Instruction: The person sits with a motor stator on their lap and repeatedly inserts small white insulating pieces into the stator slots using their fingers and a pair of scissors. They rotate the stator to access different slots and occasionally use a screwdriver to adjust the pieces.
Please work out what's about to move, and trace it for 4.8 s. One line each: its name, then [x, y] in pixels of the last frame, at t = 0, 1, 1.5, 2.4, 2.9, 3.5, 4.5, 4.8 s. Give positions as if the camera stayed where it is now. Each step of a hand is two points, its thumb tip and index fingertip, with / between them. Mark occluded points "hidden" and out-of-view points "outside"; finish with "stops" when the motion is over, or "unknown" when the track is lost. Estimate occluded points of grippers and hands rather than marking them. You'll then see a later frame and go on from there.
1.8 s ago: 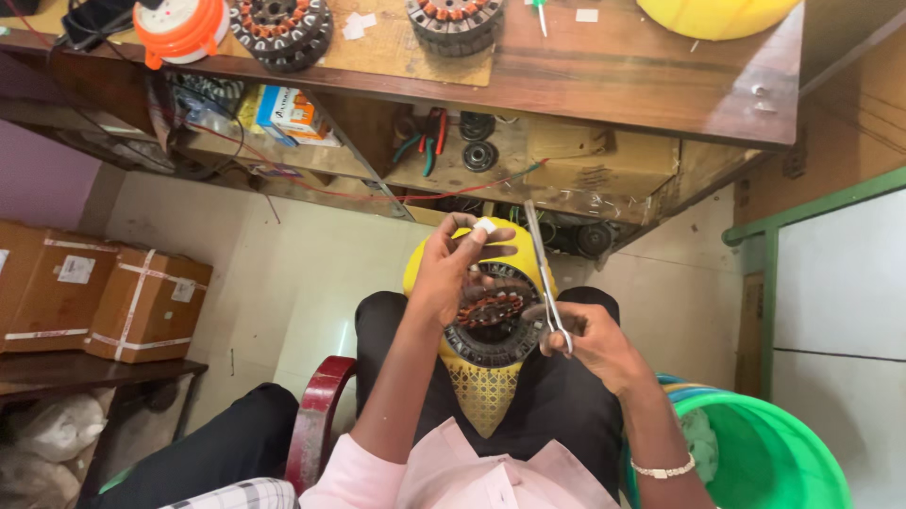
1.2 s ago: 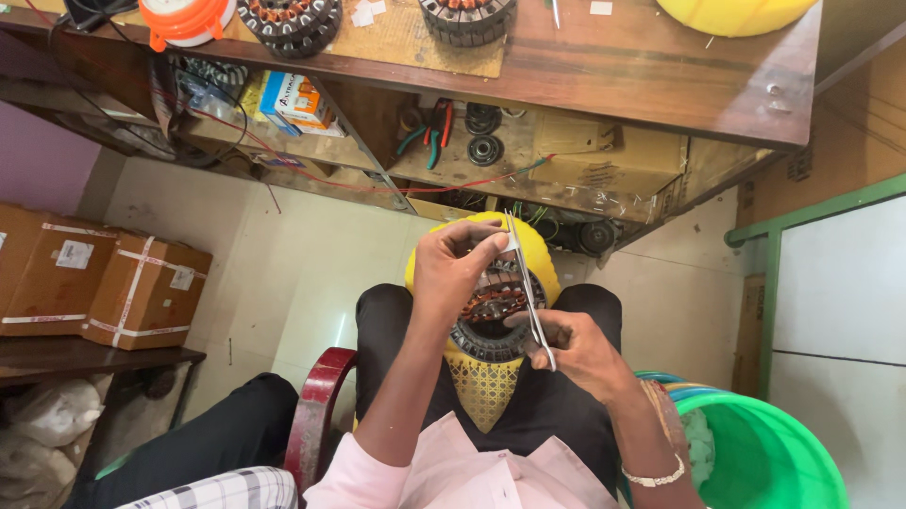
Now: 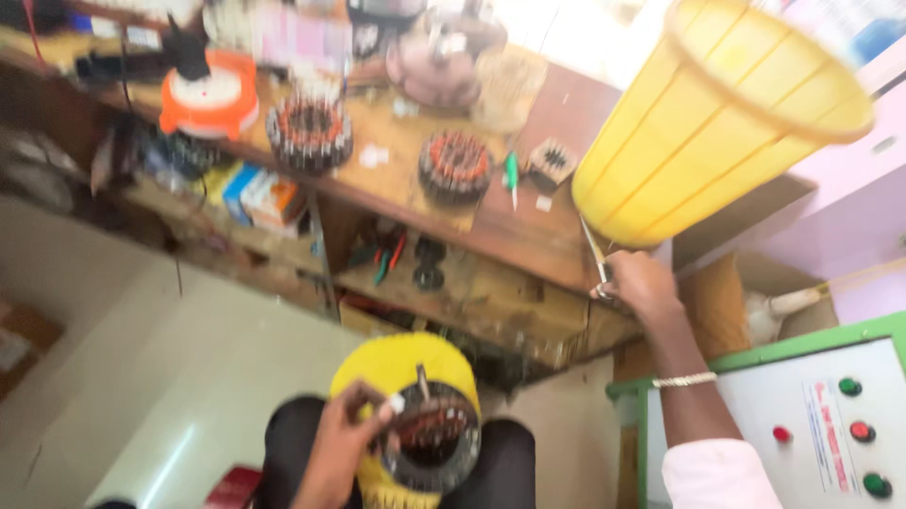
metal scissors: [596, 257] [588, 228] stops
small white insulating piece: [395, 404] hidden hidden [426, 442] hidden hidden hidden hidden
left hand: [391, 408]/[384, 409] [422, 440]/[428, 445] [415, 448]/[413, 447] [423, 443]/[416, 433] [422, 447]/[420, 436] [420, 456]/[421, 456] [419, 447]/[408, 449] [429, 449]/[420, 446]

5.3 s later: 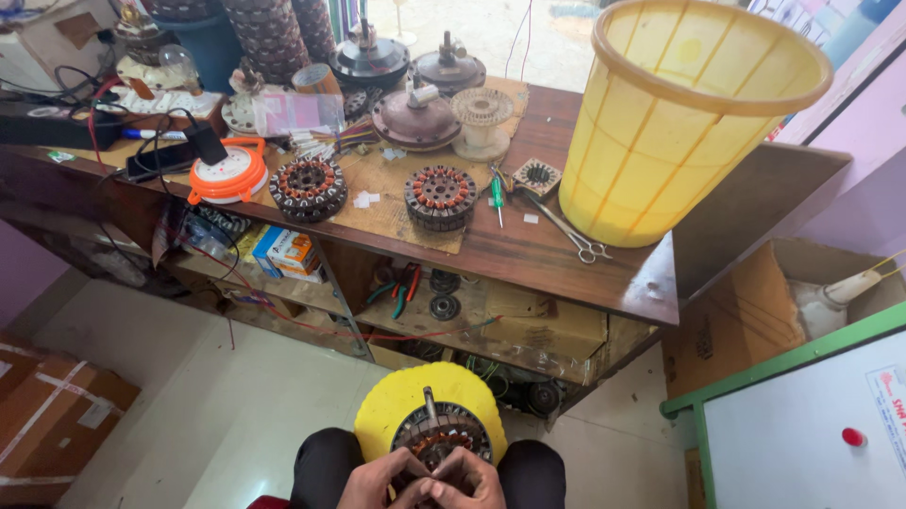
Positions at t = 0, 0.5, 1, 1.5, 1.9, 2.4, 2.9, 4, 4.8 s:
copper-wound stator with shaft: [436, 438] [436, 438] [436, 438] [431, 415] [431, 414] [435, 413] [434, 410] [442, 450] [435, 440]
small white insulating piece: hidden hidden [445, 482] [447, 410] [442, 413] [438, 413] [431, 412] hidden hidden
left hand: [433, 481]/[424, 470] outside/[399, 503] [421, 500]/[413, 473] [431, 433]/[429, 394] [436, 418]/[436, 399] [439, 424]/[427, 404] [438, 421]/[428, 400] [444, 465]/[427, 439] [437, 452]/[421, 433]
right hand: [437, 471]/[442, 470] outside [454, 479]/[457, 474] [455, 414]/[455, 401] [452, 414]/[451, 405] [450, 421]/[445, 408] [445, 420]/[434, 412] [451, 462]/[454, 420] [443, 444]/[453, 423]

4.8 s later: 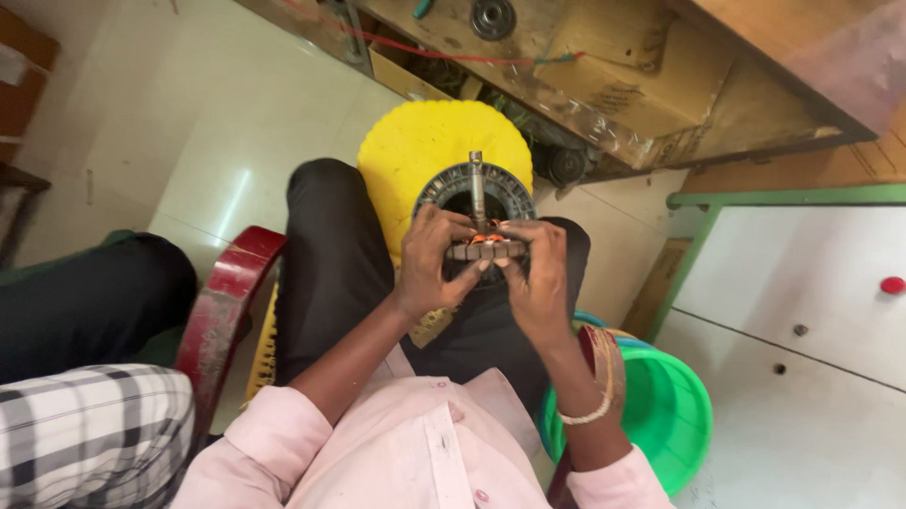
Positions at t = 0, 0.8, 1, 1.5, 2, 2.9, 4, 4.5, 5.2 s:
copper-wound stator with shaft: [484, 247] [512, 220] [511, 224] [514, 229] [517, 225] [502, 226] [495, 217] [480, 218] [483, 208]
left hand: [485, 261]/[470, 238] [517, 230]/[513, 201] [513, 233]/[520, 205] [510, 241]/[523, 211] [521, 236]/[527, 213] [492, 240]/[512, 201] [489, 232]/[501, 201] [484, 230]/[483, 206] [485, 237]/[467, 180]
right hand: [495, 254]/[510, 231] [550, 230]/[562, 184] [551, 241]/[570, 197] [546, 243]/[556, 215] [558, 235]/[562, 210] [526, 252]/[537, 227] [521, 235]/[511, 230] [512, 236]/[508, 221] [547, 222]/[556, 189]

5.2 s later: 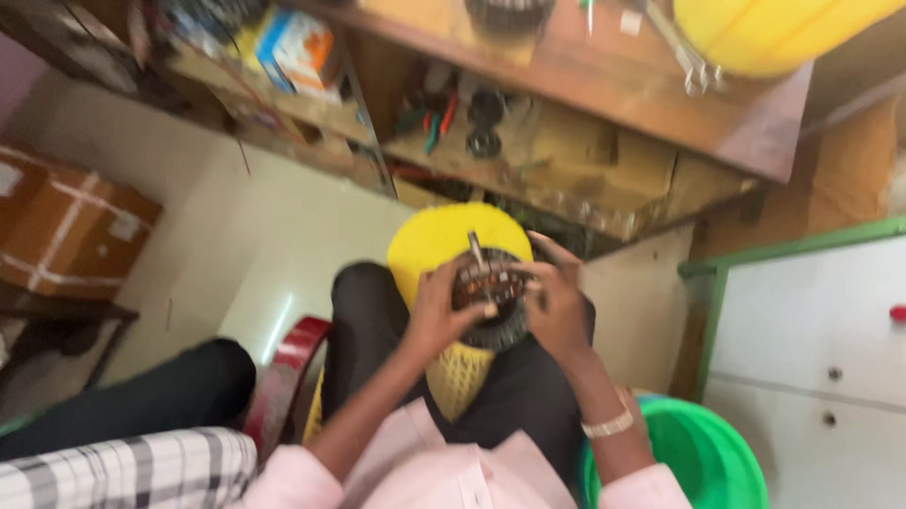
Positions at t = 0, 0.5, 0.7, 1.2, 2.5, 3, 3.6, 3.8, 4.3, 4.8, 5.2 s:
metal scissors: [679, 49] [679, 49] [679, 49] [679, 49] [581, 284] [552, 294] [548, 291] [546, 298] [589, 262] [553, 288] [543, 294]
copper-wound stator with shaft: [490, 284] [514, 290] stops
small white insulating piece: hidden hidden outside [430, 14] [532, 232] [547, 240] [537, 238] [531, 244] [507, 225] [532, 245] [531, 251]
left hand: [487, 305]/[469, 260] [438, 62]/[418, 21] [428, 29]/outside [444, 59]/[419, 21] [525, 227]/[528, 218] [539, 234]/[540, 224] [529, 235]/[529, 226] [527, 237]/[525, 235] [508, 227]/[502, 214] [527, 244]/[524, 236] [522, 250]/[518, 243]
right hand: [538, 289]/[539, 261] [756, 142]/[800, 120] [754, 139]/[806, 97] [776, 109]/[786, 94] [567, 341]/[560, 316] [540, 361]/[519, 323] [539, 355]/[525, 330] [534, 355]/[529, 347] [561, 327]/[547, 300] [549, 360]/[529, 323] [545, 368]/[524, 337]

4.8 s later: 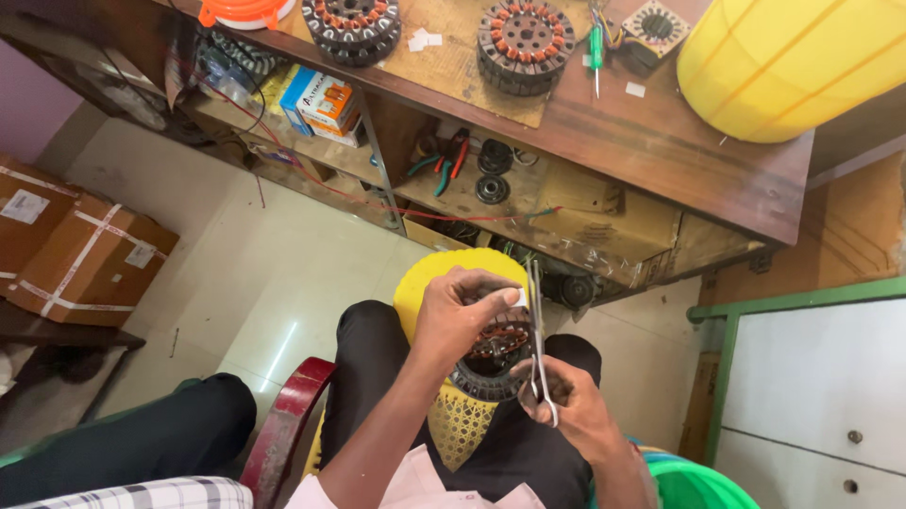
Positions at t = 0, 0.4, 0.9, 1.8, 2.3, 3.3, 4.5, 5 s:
metal scissors: [538, 344] [529, 351] [520, 347] [752, 171] [724, 166] stops
small white insulating piece: [518, 298] [517, 304] [503, 302] [471, 339] hidden hidden hidden [503, 376]
left hand: [513, 297]/[510, 288] [508, 302]/[505, 294] [497, 298]/[496, 294] [466, 343]/[463, 340] unknown
right hand: [534, 418]/[514, 376] [529, 426]/[510, 389] [514, 415]/[512, 396] [762, 199]/[781, 167] [528, 354]/[519, 344] [514, 359]/[511, 351] [510, 376]/[516, 374] [507, 381]/[515, 381]

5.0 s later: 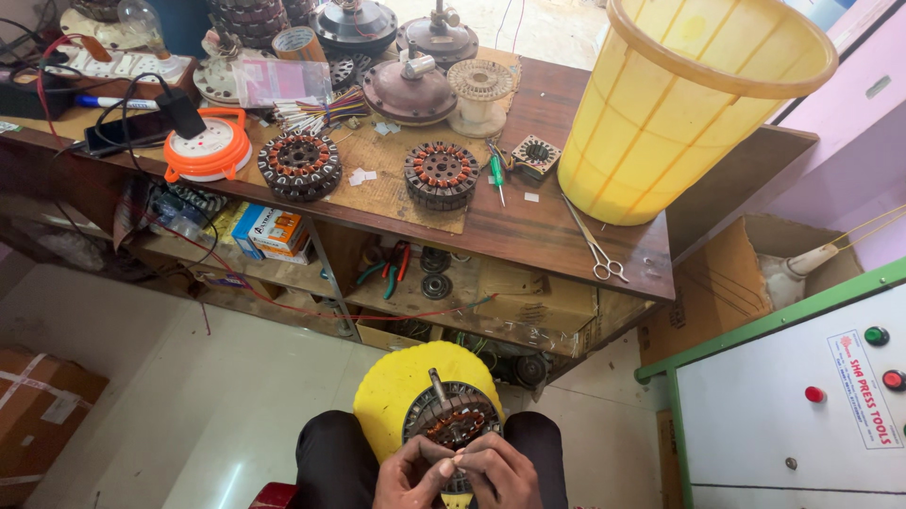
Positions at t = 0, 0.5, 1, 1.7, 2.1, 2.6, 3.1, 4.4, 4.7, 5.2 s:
copper-wound stator with shaft: [453, 421] [453, 421] [453, 421] [444, 420] [450, 410] [447, 411] [444, 410] [453, 443] stops
small white insulating piece: [456, 460] hidden hidden [479, 423] [463, 409] [460, 411] [451, 411] hidden hidden hidden
left hand: [448, 460]/[448, 460] [444, 464]/[439, 464] outside/[451, 499] [447, 450]/[435, 406] [456, 423]/[453, 385] [454, 421]/[448, 402] [450, 421]/[445, 406] [464, 458]/[444, 435] [465, 465]/[445, 444] [465, 463]/[445, 445]
right hand: [458, 461]/[465, 459] [457, 450]/[459, 452] [468, 507]/[467, 507] [486, 429]/[488, 421] [477, 414]/[470, 406] [470, 416]/[470, 404] [466, 418]/[457, 409] [473, 454]/[467, 425] stops

